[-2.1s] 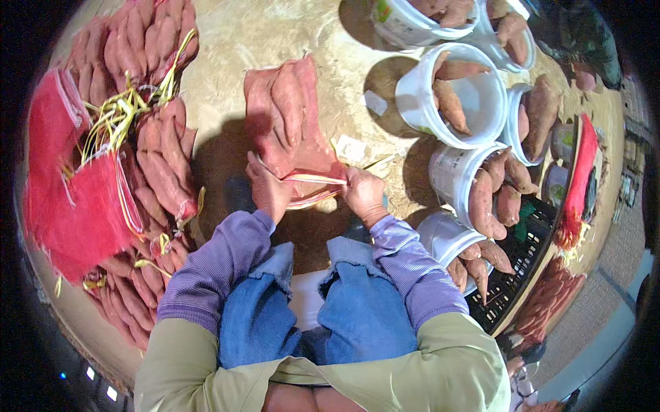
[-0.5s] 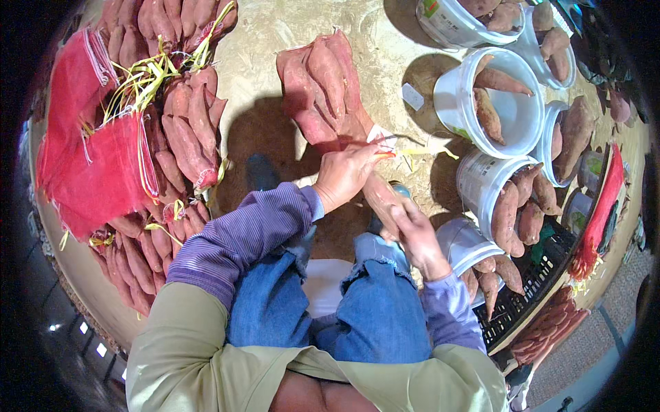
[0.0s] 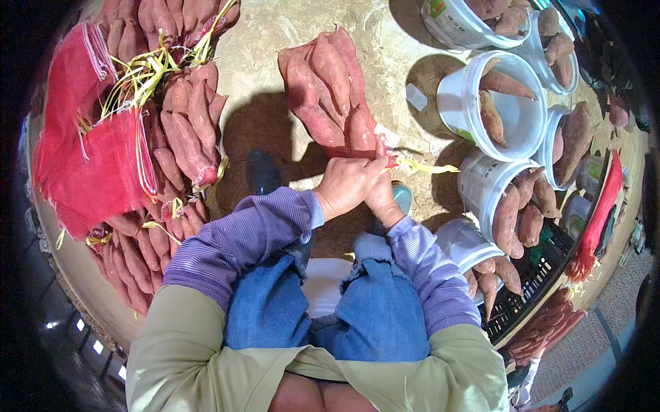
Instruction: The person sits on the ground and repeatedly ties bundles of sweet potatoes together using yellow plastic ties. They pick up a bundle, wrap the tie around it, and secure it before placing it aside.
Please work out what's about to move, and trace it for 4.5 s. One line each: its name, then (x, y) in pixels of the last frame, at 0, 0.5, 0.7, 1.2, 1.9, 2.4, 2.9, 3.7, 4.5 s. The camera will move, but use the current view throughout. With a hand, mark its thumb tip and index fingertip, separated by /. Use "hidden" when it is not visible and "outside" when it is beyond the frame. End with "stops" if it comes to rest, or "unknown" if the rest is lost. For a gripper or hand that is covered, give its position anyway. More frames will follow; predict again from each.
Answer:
red mesh bag of sweet potatoes: (330, 98) (338, 97) (343, 93) (344, 90) (336, 87) stops
yellow plastic tie: (421, 166) (410, 173) (408, 158) (411, 147) (396, 133) (388, 127) (389, 125) (389, 125) (380, 134)
sweet potato: (361, 132) (374, 102) (379, 100) (383, 101) (380, 104) (380, 104) hidden hidden hidden
long curved sweet potato: (506, 83) (506, 83) (506, 83) (506, 83) (506, 83) (506, 83) (506, 83) (457, 203) (375, 169)
left hand: (372, 176)/(383, 158) (377, 175)/(385, 160) (377, 170)/(382, 155) (384, 154)/(387, 130) (371, 150)/(367, 146) (361, 151)/(359, 147) (361, 147)/(365, 136) (362, 145)/(367, 129) (360, 156)/(372, 134)
right hand: (353, 164)/(373, 136) (370, 123)/(388, 101) (377, 123)/(399, 106) (384, 124)/(403, 120) (378, 127)/(396, 125) (372, 129)/(390, 129) (494, 119)/(501, 108) (475, 243)/(480, 216) (386, 180)/(381, 162)

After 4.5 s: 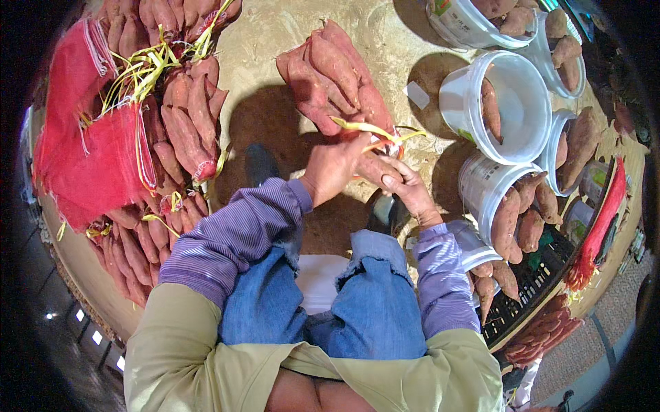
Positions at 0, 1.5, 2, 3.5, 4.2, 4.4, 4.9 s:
red mesh bag of sweet potatoes: (335, 88) (354, 95) (358, 90) (335, 87) (331, 88) stops
yellow plastic tie: (379, 132) (384, 139) (385, 139) (364, 142) (381, 143) (388, 145) (391, 151)
tapered sweet potato: (491, 108) hidden hidden (500, 108) (472, 192) (415, 205) (384, 199)
left hand: (358, 154)/(371, 131) (372, 137)/(340, 124) (369, 146)/(333, 122) (334, 147)/(327, 117) (355, 154)/(361, 142) (360, 162)/(365, 154) (362, 177)/(368, 163)
right hand: (385, 178)/(380, 160) (376, 149)/(392, 148) (375, 150)/(387, 148) (479, 128)/(488, 126) (499, 189)/(479, 172) (415, 230)/(412, 212) (388, 216)/(389, 193)

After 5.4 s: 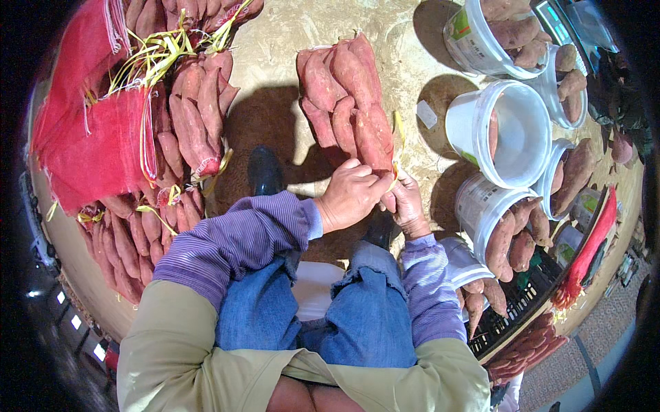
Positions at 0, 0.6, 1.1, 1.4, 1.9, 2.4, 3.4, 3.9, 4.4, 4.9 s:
yellow plastic tie: (398, 154) (370, 140) (365, 123) (368, 126) (367, 110) (357, 101) (343, 123) (370, 164) (391, 162) (396, 162)
plump sweet potato: (493, 134) (493, 134) (493, 134) (493, 134) (493, 134) (493, 134) (493, 134) (493, 134) (493, 134) (487, 120)
left hand: (378, 193)/(392, 176) (341, 102)/(324, 71) (333, 100)/(325, 72) (329, 99)/(325, 74) (322, 104)/(315, 76) (321, 108)/(314, 76) (357, 199)/(356, 195) (347, 189)/(352, 183) (346, 187)/(353, 175) (344, 186)/(340, 178)
right hand: (387, 177)/(381, 167) (388, 175)/(380, 162) (374, 150)/(381, 151) (367, 150)/(391, 142) (369, 146)/(386, 120) (357, 130)/(379, 110) (347, 142)/(367, 113) (378, 158)/(389, 147) (482, 182)/(495, 175) (481, 135)/(498, 124)

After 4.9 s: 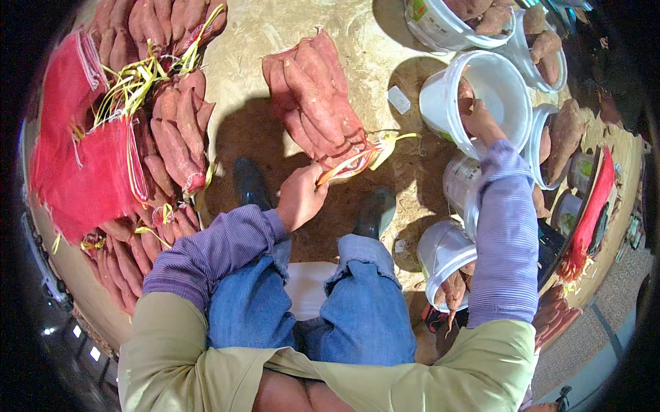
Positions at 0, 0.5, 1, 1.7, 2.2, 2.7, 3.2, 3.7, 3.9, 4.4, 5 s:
yellow plastic tie: (373, 152) (351, 159) (343, 123) (339, 123) (327, 125) (331, 119) (337, 117) (374, 165) (373, 172) (372, 180) (382, 191)
plump sweet potato: (465, 98) (437, 198) (333, 172) (306, 156) hidden hidden hidden hidden hidden hidden hidden
slender sweet potato: hidden hidden hidden hidden hidden (465, 73) (396, 208) (344, 157) (340, 138) (340, 130) hidden
left hand: (326, 183)/(321, 176) (320, 185)/(317, 179) (329, 204)/(325, 203) (323, 207)/(315, 207) (317, 205)/(310, 204) (323, 185)/(311, 174) (335, 162)/(336, 157) (351, 182)/(358, 165) (352, 183)/(358, 167) (351, 187)/(360, 175) (347, 188)/(353, 180)
right hand: (461, 114)/(478, 100) (472, 222)/(459, 215) (358, 179)/(347, 182) (318, 182)/(326, 180) (334, 180)/(342, 178) (444, 78)/(448, 78) (397, 234)/(406, 211) (356, 176)/(349, 169) (349, 172)/(349, 164) (349, 165)/(356, 158) (362, 181)/(360, 178)

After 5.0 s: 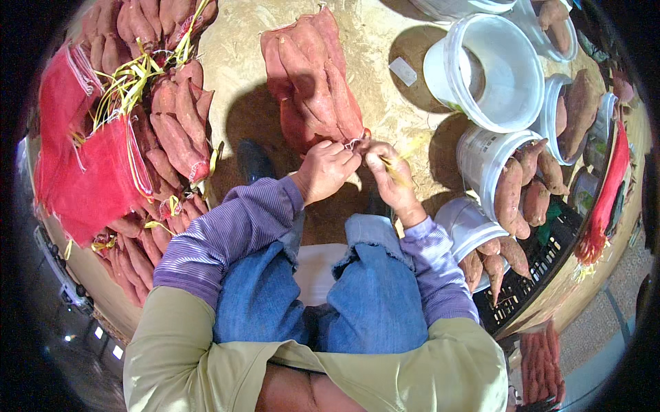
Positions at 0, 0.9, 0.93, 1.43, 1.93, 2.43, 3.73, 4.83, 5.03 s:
red mesh bag of sweet potatoes: (309, 82) (201, 219) (203, 240) (237, 373) (293, 382) (295, 310) (287, 352) (293, 312) (289, 316)
yellow plastic tie: (390, 167) hidden hidden hidden outside (287, 265) (235, 327) (264, 302) (254, 310)
left hand: (353, 165)/(359, 157) (224, 114)/(247, 95) (227, 120)/(251, 102) (309, 278)/(287, 248) (303, 300)/(287, 289) (289, 313)/(293, 305) (283, 327)/(294, 316) (269, 307)/(258, 311) (271, 316)/(263, 315)

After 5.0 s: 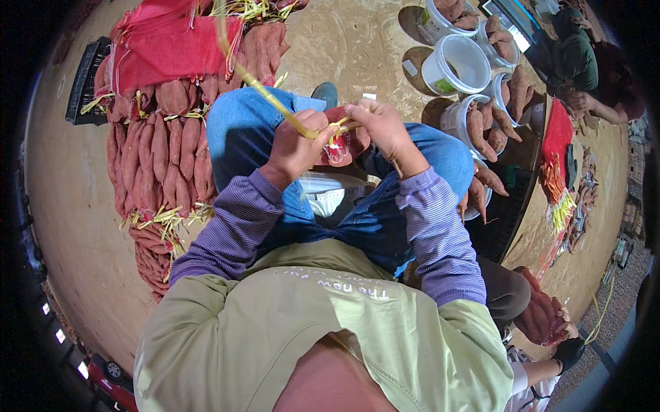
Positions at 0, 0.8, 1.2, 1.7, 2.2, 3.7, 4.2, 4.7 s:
yellow plastic tie: (315, 130) (339, 138) (345, 126) (353, 114) (377, 119) (323, 144) (325, 155) (315, 126)
left hand: (332, 128)/(325, 129) (316, 118)/(326, 128) (301, 114)/(303, 127) (302, 116)/(305, 130) (311, 115)/(310, 129) (329, 119)/(324, 116) (321, 149)/(315, 148) (329, 112)/(334, 128)
right hand: (347, 107)/(349, 122) (389, 80)/(394, 98) (367, 107)/(390, 104) (339, 131)/(350, 131) (453, 79)/(448, 78) (329, 125)/(326, 127) (378, 119)/(383, 117) (378, 106)/(365, 109)

